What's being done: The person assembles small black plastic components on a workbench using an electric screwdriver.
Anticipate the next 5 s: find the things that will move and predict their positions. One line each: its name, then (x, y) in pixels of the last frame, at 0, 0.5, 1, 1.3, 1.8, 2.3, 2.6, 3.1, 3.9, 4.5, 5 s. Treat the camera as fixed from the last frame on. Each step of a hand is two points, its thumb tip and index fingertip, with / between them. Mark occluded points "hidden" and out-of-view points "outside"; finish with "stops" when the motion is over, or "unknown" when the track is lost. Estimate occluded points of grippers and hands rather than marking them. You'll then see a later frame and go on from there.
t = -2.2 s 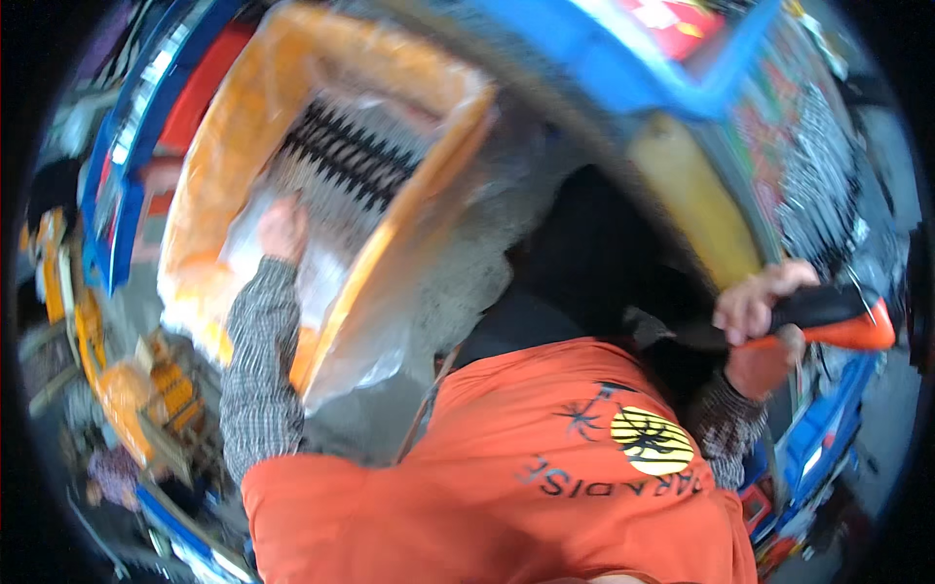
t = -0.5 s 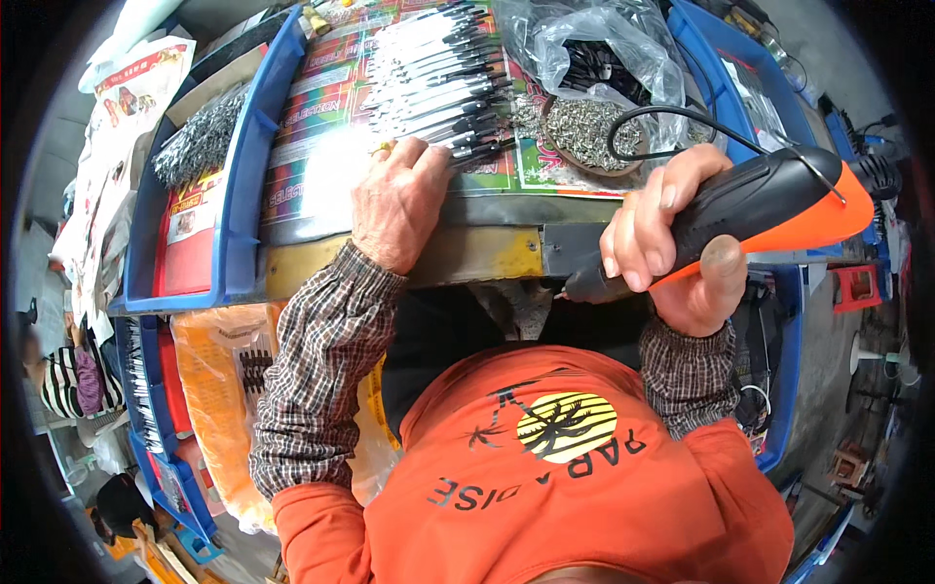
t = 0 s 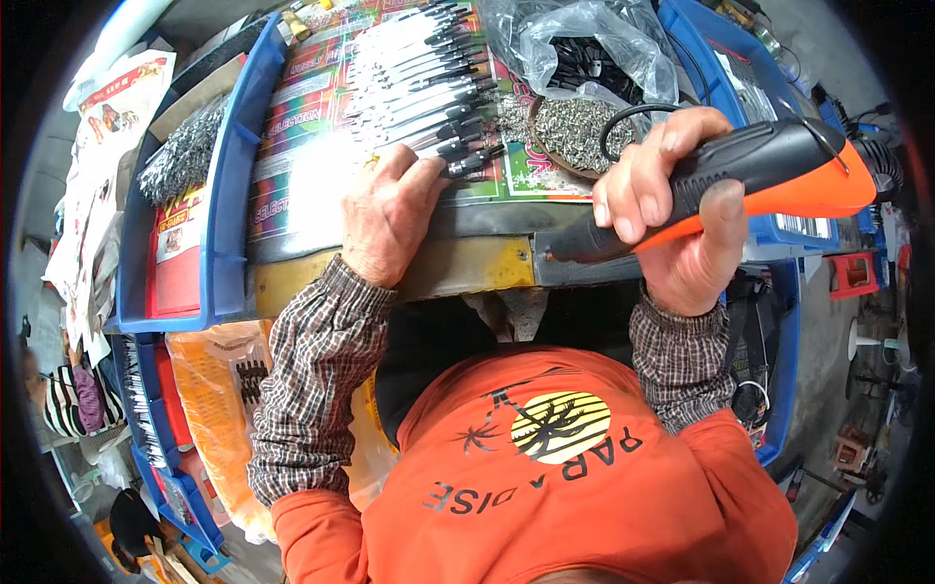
orange and black electric screwdriver: (716, 187) (659, 132) (649, 140) (649, 157) (644, 172) (632, 178) (632, 176) (644, 173) (596, 106) (615, 134) (633, 163)
metal compass with black plastic head: (438, 153) (421, 166) (392, 214) (436, 251) (465, 252) (461, 255) (469, 256) (474, 255) (467, 258) (462, 259) (468, 253)
left hand: (443, 184)/(438, 172) (413, 182)/(411, 160) (412, 230)/(404, 197) (446, 254)/(443, 233) (458, 264)/(459, 247) (455, 267)/(454, 251) (454, 263)/(463, 235) (457, 265)/(467, 246) (442, 274)/(453, 246) (444, 268)/(452, 249) (444, 268)/(456, 239)
right hand: (750, 202)/(666, 139) (614, 103)/(605, 85) (616, 105)/(603, 100) (695, 116)/(624, 88) (759, 159)/(641, 92) (754, 170)/(621, 95) (754, 173)/(616, 97) (751, 159)/(632, 95) (588, 62)/(567, 39) (648, 95)/(582, 68) (707, 130)/(607, 92)

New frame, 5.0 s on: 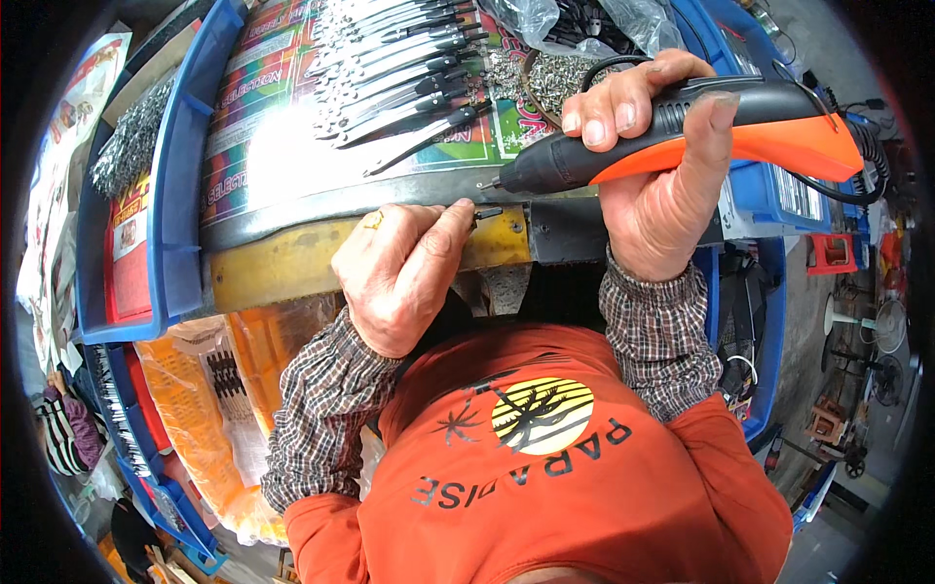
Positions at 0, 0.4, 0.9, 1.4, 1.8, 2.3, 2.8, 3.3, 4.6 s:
orange and black electric screwdriver: (681, 134) (685, 141) (687, 147) (684, 148) (681, 148) (681, 150) (680, 152) (679, 153) (670, 160)
right hand: (753, 117)/(659, 65) (756, 125)/(664, 69) (758, 138)/(666, 77) (755, 137)/(663, 83) (750, 134)/(661, 84) (750, 135)/(661, 86) (757, 139)/(667, 87) (767, 144)/(671, 87) (782, 164)/(674, 85)

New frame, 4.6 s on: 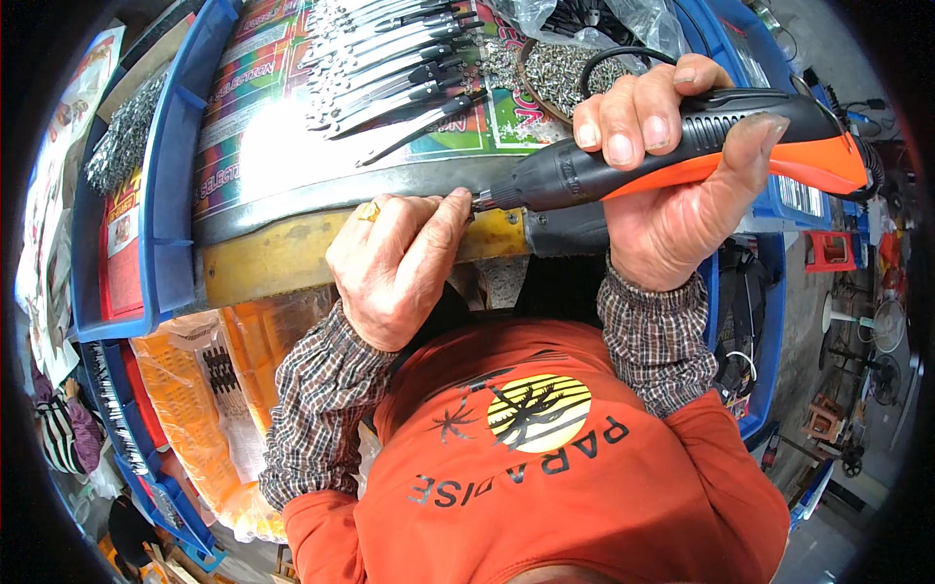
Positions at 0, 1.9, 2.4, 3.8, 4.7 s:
orange and black electric screwdriver: (687, 146) (667, 118) (663, 120) (666, 111) (666, 104)
metal compass with black plastic head: (472, 212) (448, 214) stops
left hand: (445, 222)/(463, 197) (420, 242)/(430, 205) (431, 224)/(423, 212) (419, 240)/(430, 198) (415, 236)/(425, 197)
right hand: (798, 154)/(691, 70) (793, 112)/(668, 36) (806, 118)/(675, 35) (807, 110)/(681, 31) (805, 97)/(674, 18)

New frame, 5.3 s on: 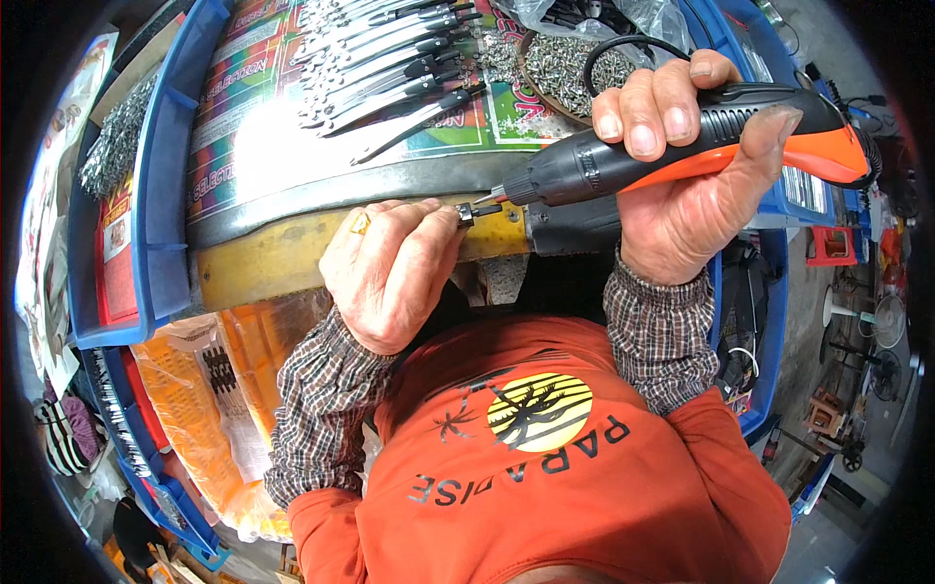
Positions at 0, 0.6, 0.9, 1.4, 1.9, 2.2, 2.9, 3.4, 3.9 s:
orange and black electric screwdriver: (690, 140) (687, 140) (700, 143) (699, 175) (663, 194) (645, 194) (624, 210) (602, 216) (584, 236)
metal compass with black plastic head: (462, 216) (467, 214) (452, 219) (422, 258) (419, 271) (422, 265) (434, 252) (438, 247) (446, 246)
left hand: (439, 229)/(450, 203) (434, 232)/(456, 195) (435, 223)/(447, 196) (427, 270)/(425, 242) (422, 283)/(425, 255) (424, 275)/(431, 254) (434, 256)/(441, 251) (442, 253)/(444, 248) (448, 252)/(451, 249)
right hand: (807, 146)/(709, 70) (807, 142)/(706, 67) (823, 158)/(728, 70) (842, 225)/(721, 82) (826, 306)/(691, 131) (788, 298)/(630, 130) (766, 324)/(600, 154) (756, 328)/(575, 137) (730, 379)/(544, 188)

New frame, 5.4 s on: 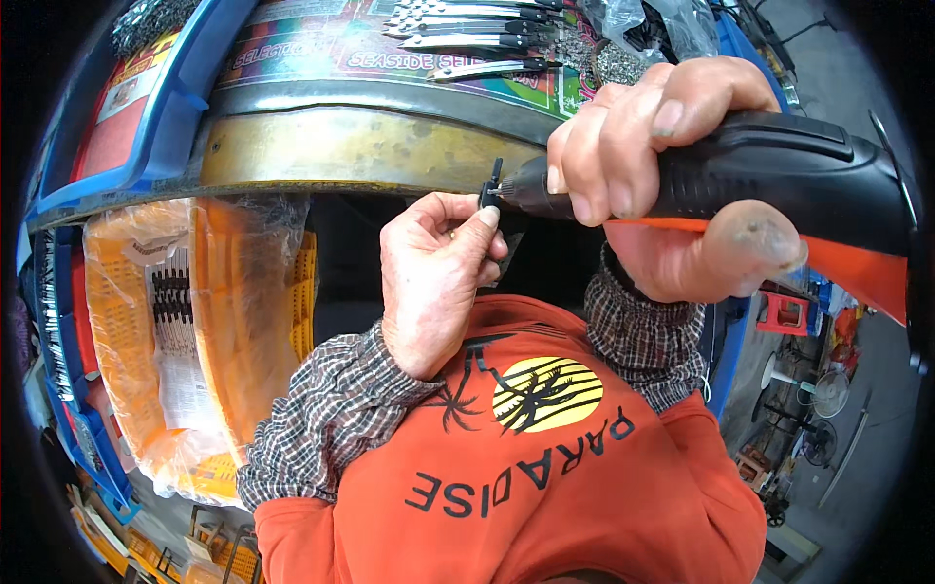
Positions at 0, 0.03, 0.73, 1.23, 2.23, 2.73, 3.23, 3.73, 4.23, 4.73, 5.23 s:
orange and black electric screwdriver: (716, 181) (715, 181) (727, 176) (753, 188) (774, 241) (781, 252) (777, 237) (773, 223) (766, 206) (748, 186) (743, 194)
metal compass with black plastic head: (488, 201) (488, 202) (494, 204) (497, 201) (340, 113) (321, 79) (279, 112) stops
metal compass with black plastic head: (497, 67) (497, 67) (497, 67) (497, 67) (497, 67) (497, 67) (497, 67) (543, 116) (532, 97) (499, 123) (531, 184)
left hand: (489, 206)/(492, 208) (489, 206)/(493, 208) (499, 208)/(500, 212) (500, 208)/(501, 212) (344, 125)/(347, 103) (317, 72)/(332, 49) (476, 107)/(477, 98) (507, 125)/(515, 106) (508, 108)/(516, 89) (484, 133)/(479, 104) (488, 189)/(513, 169)
right hand: (801, 345)/(685, 123) (800, 344)/(683, 123) (795, 323)/(657, 133) (818, 256)/(658, 88) (770, 268)/(728, 160) (763, 260)/(737, 181) unknown

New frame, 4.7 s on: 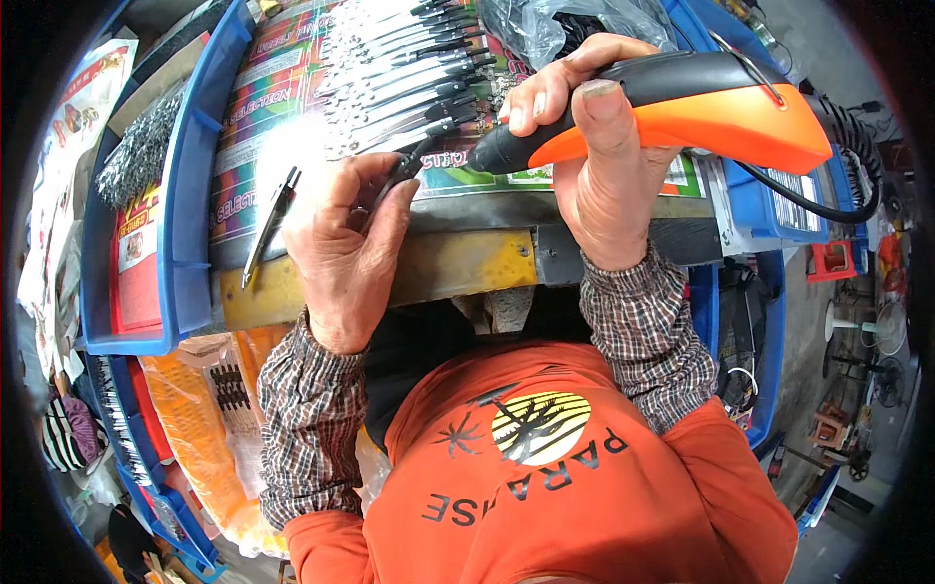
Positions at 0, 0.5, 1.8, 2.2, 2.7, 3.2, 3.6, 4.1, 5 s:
orange and black electric screwdriver: (657, 111) (652, 124) (598, 136) (596, 135) (595, 134) (594, 133) (592, 133) (579, 139) (554, 150)
metal compass with black plastic head: (390, 181) (441, 223) (412, 225) (421, 220) (417, 220) (416, 219) (420, 221) (414, 220) (367, 250)
left hand: (404, 187)/(389, 163) (434, 232)/(440, 208) (407, 239)/(405, 224) (405, 229)/(416, 206) (401, 237)/(410, 205) (403, 231)/(408, 213) (402, 228)/(409, 215) (401, 232)/(403, 202) (374, 264)/(368, 238)
right hand: (599, 101)/(577, 54) (692, 113)/(604, 63) (741, 183)/(585, 78) unknown

